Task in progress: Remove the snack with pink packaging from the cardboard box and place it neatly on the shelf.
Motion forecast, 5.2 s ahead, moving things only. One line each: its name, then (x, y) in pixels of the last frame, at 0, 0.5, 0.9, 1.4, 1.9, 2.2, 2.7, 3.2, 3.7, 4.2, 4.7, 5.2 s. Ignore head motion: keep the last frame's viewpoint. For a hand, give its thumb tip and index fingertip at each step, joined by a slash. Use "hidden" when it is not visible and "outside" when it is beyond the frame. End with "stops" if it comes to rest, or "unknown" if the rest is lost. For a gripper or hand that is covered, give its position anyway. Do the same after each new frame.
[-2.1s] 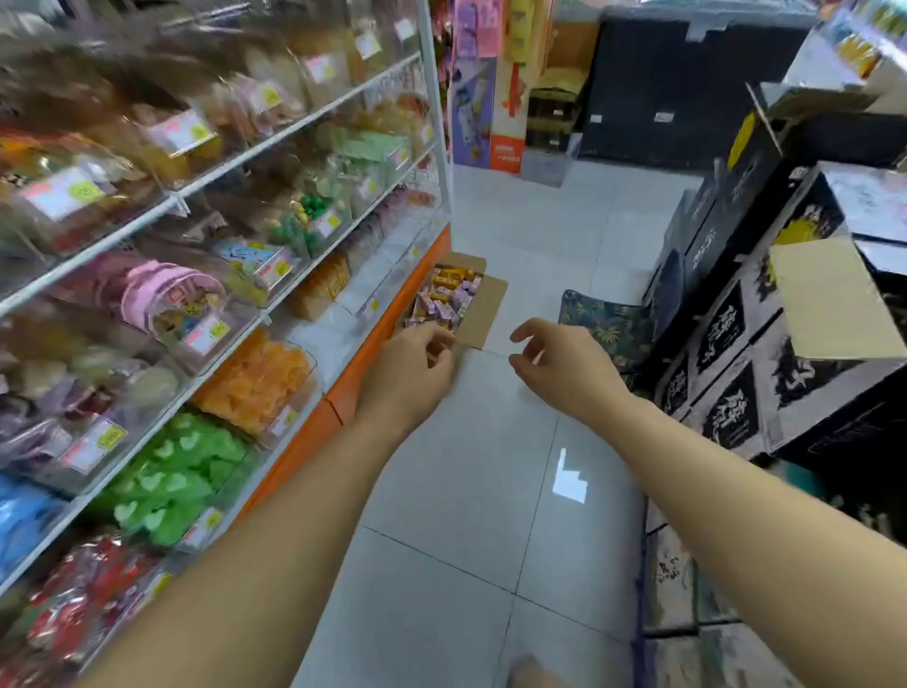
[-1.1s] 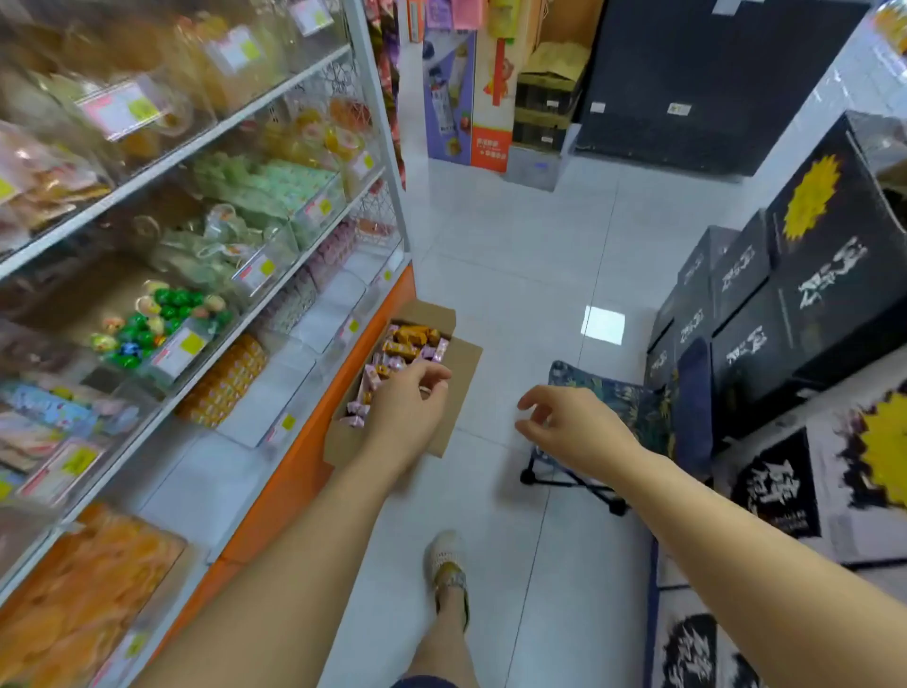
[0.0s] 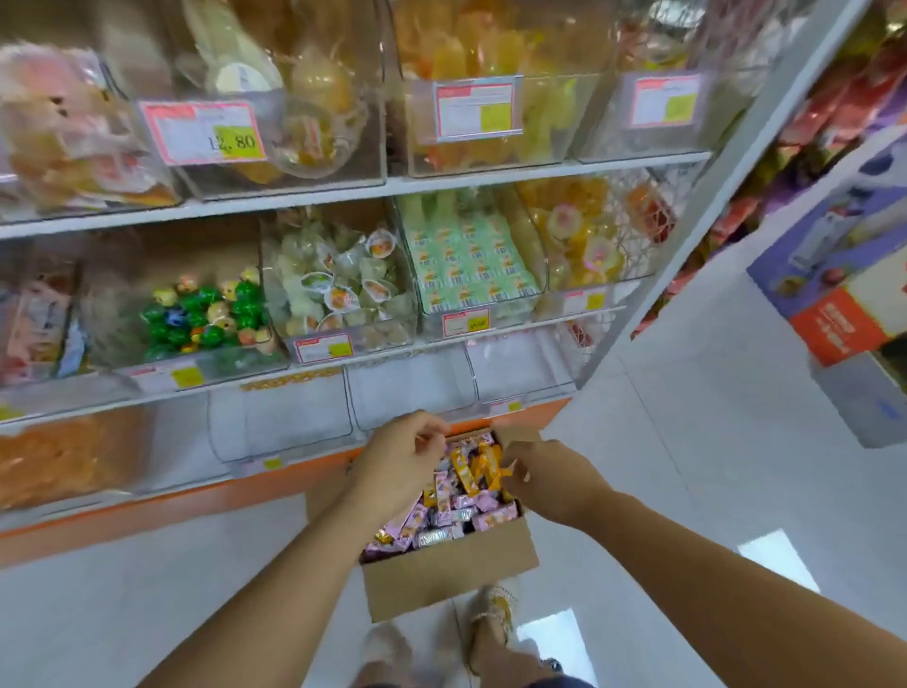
pink snack packets: hidden (407, 515) (407, 515) (416, 517) (416, 523) (430, 518) (500, 445) (490, 344) (484, 354) (474, 338) (463, 341) (460, 341)
pink snack packet: hidden (437, 495) (437, 495) (441, 511) (448, 515) (470, 517) (531, 450) (520, 349) (523, 360) (511, 346) (494, 333) (486, 341)
left hand: (440, 430)/(452, 426) (374, 487)/(385, 484) (399, 501)/(400, 495) (418, 532)/(411, 497) (411, 533)/(412, 509) (426, 525)/(426, 511) (513, 455)/(509, 442) (502, 360)/(497, 334) (490, 355)/(483, 349) (493, 340)/(484, 320) (483, 335)/(480, 317) (470, 333)/(468, 325)
right hand: (505, 469)/(498, 457) (450, 485)/(445, 476) (443, 491)/(435, 473) (435, 503)/(430, 474) (445, 509)/(443, 473) (465, 510)/(475, 464) (520, 440)/(534, 427) (509, 348)/(513, 333) (510, 360)/(512, 345) (501, 351)/(497, 335) (484, 341)/(482, 322) (473, 339)/(481, 322)

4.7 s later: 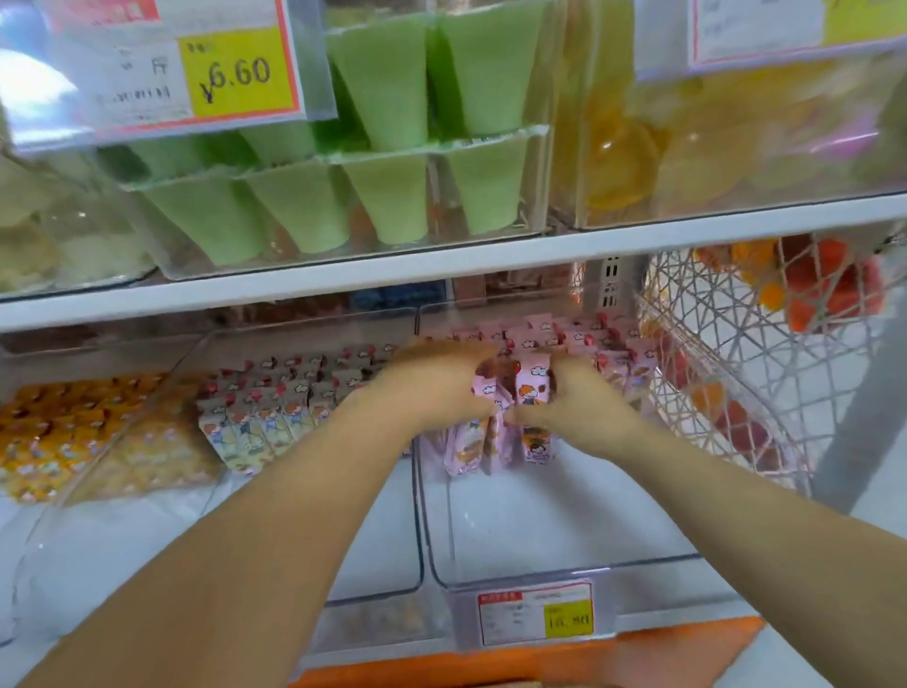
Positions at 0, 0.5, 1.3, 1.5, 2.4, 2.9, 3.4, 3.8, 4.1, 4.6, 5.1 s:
pink snack packet: (534, 409) (519, 430) (518, 417) (521, 418) (521, 418) (521, 418) hidden hidden hidden hidden hidden
pink snack packet: hidden hidden hidden outside outside outside outside (612, 516) (577, 477) (583, 485) (558, 447)
pink snack packets: hidden hidden hidden hidden outside outside outside (719, 491) (753, 449) (712, 507) (701, 399)
left hand: (502, 405)/(500, 367) (474, 401)/(474, 386) (442, 396)/(457, 379) (377, 529)/(406, 517) outside outside outside/(500, 641) (569, 462)/(558, 437) (565, 440)/(523, 384) (556, 421)/(527, 381) (571, 413)/(554, 385)
right hand: (504, 418)/(501, 376) (476, 411)/(501, 379) (514, 406)/(515, 351) (518, 483)/(512, 451) outside outside outside/(605, 570) (664, 466)/(689, 431) (756, 402)/(738, 375) (710, 491)/(654, 426) (652, 394)/(677, 363)

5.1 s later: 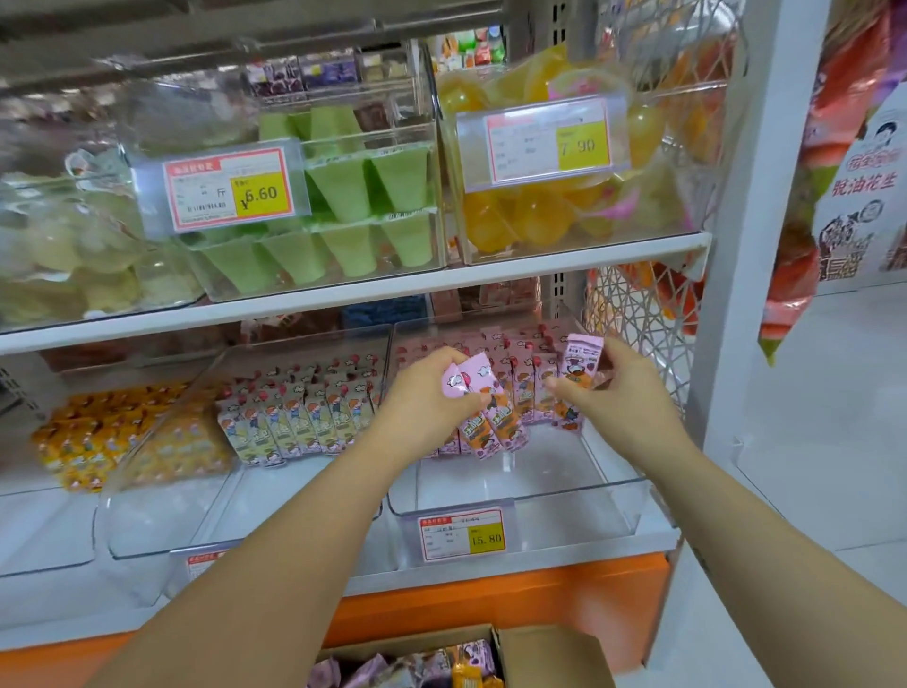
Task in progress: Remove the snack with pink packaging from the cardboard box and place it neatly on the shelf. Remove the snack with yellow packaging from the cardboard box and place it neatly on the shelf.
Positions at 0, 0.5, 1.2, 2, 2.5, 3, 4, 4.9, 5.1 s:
pink snack packet: (469, 409) (491, 413) (496, 408) (495, 418) (493, 412) (487, 406) stops
pink snack packets: (577, 377) (560, 363) (524, 373) (531, 402) (526, 398) (535, 397) stops
left hand: (489, 391)/(477, 372) (511, 388)/(507, 346) (508, 378)/(502, 364) (506, 413)/(487, 354) (487, 391)/(498, 348) (458, 411)/(487, 379) outside/(356, 684) outside outside
right hand: (542, 375)/(563, 354) (539, 361)/(551, 340) (530, 387)/(537, 363) (553, 387)/(552, 349) (524, 412)/(510, 372) (540, 414)/(523, 367) outside outside/(387, 673) outside/(388, 685)

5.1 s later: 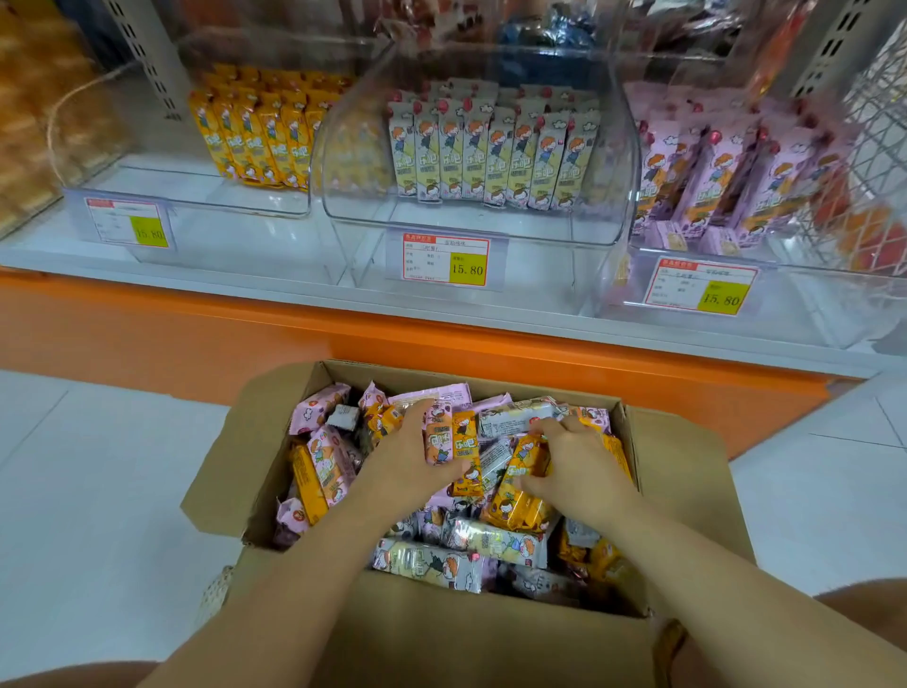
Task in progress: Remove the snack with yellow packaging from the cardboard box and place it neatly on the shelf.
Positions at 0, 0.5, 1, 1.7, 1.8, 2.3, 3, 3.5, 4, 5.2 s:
yellow snack packets: (496, 471) (499, 469) (512, 473) (531, 472) (524, 473) (520, 470) (266, 183) (231, 92) (322, 153) (304, 151)
left hand: (469, 456)/(432, 394) (481, 461)/(454, 451) (503, 469)/(472, 458) (515, 464)/(493, 404) (510, 466)/(492, 403) (510, 467)/(490, 402) (238, 168)/(239, 95) (215, 85)/(200, 37) (302, 131)/(295, 106) (324, 238)/(324, 222)
right hand: (507, 476)/(526, 413) (505, 482)/(531, 411) (514, 477)/(518, 424) (559, 460)/(563, 421) (555, 459)/(558, 421) (512, 456)/(532, 412) (266, 160)/(296, 147) (232, 78)/(237, 41) (319, 113)/(341, 97) (392, 246)/(386, 248)

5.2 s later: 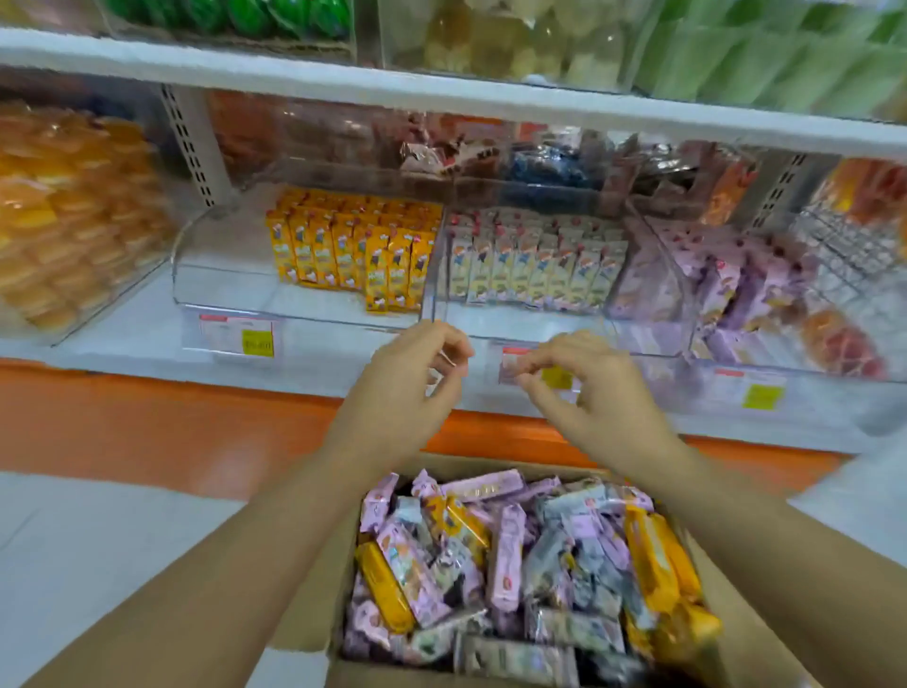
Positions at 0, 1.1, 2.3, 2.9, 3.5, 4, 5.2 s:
yellow snack packet: hidden hidden (628, 532) (522, 511) (519, 471) (558, 509) (309, 249)
yellow snack packet: (651, 560) (654, 564) (672, 600) (627, 509) (614, 485) (606, 526) (355, 277)
left hand: (455, 366)/(472, 357) (619, 578)/(623, 546) (641, 512)/(632, 499) (503, 466)/(502, 473) (536, 511)/(526, 458) (589, 532)/(581, 491) (334, 236)/(342, 220)
right hand: (523, 375)/(513, 374) (682, 627)/(652, 539) (682, 609)/(673, 583) (638, 525)/(631, 484) (621, 500)/(633, 443) (630, 536)/(612, 458) (330, 264)/(326, 180)

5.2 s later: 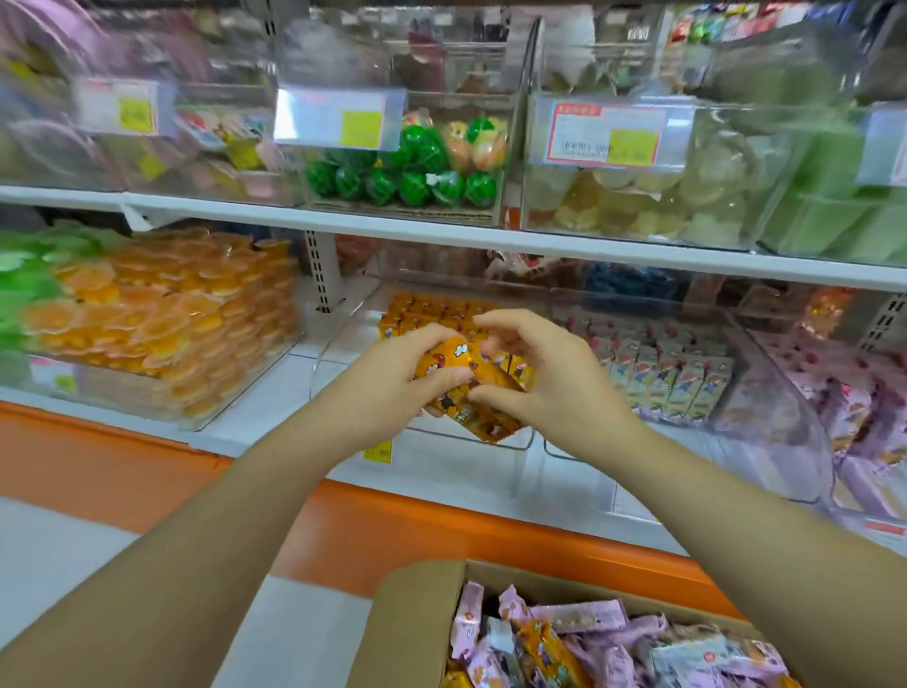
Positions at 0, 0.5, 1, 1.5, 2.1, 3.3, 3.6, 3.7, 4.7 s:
yellow snack packet: (482, 397) (445, 372) (456, 366) (464, 373) stops
yellow snack packet: hidden hidden hidden (585, 674) hidden (582, 664) (627, 619) (654, 619) (699, 630)
yellow snack packet: hidden hidden hidden hidden outside (691, 645) (694, 632) (701, 631) (690, 607)
left hand: (470, 363)/(476, 349) (440, 355)/(434, 343) (455, 367)/(439, 316) (552, 449)/(562, 436) (630, 686)/(628, 639) (555, 658)/(560, 622) (605, 596)/(599, 561) (626, 587)/(619, 545) (653, 581)/(636, 532)
right hand: (465, 388)/(467, 317) (506, 389)/(509, 360) (513, 395)/(516, 352) (701, 599)/(684, 580) outside/(743, 682) (683, 656)/(673, 623) (692, 646)/(699, 590) (698, 651)/(693, 608) (690, 652)/(696, 588)

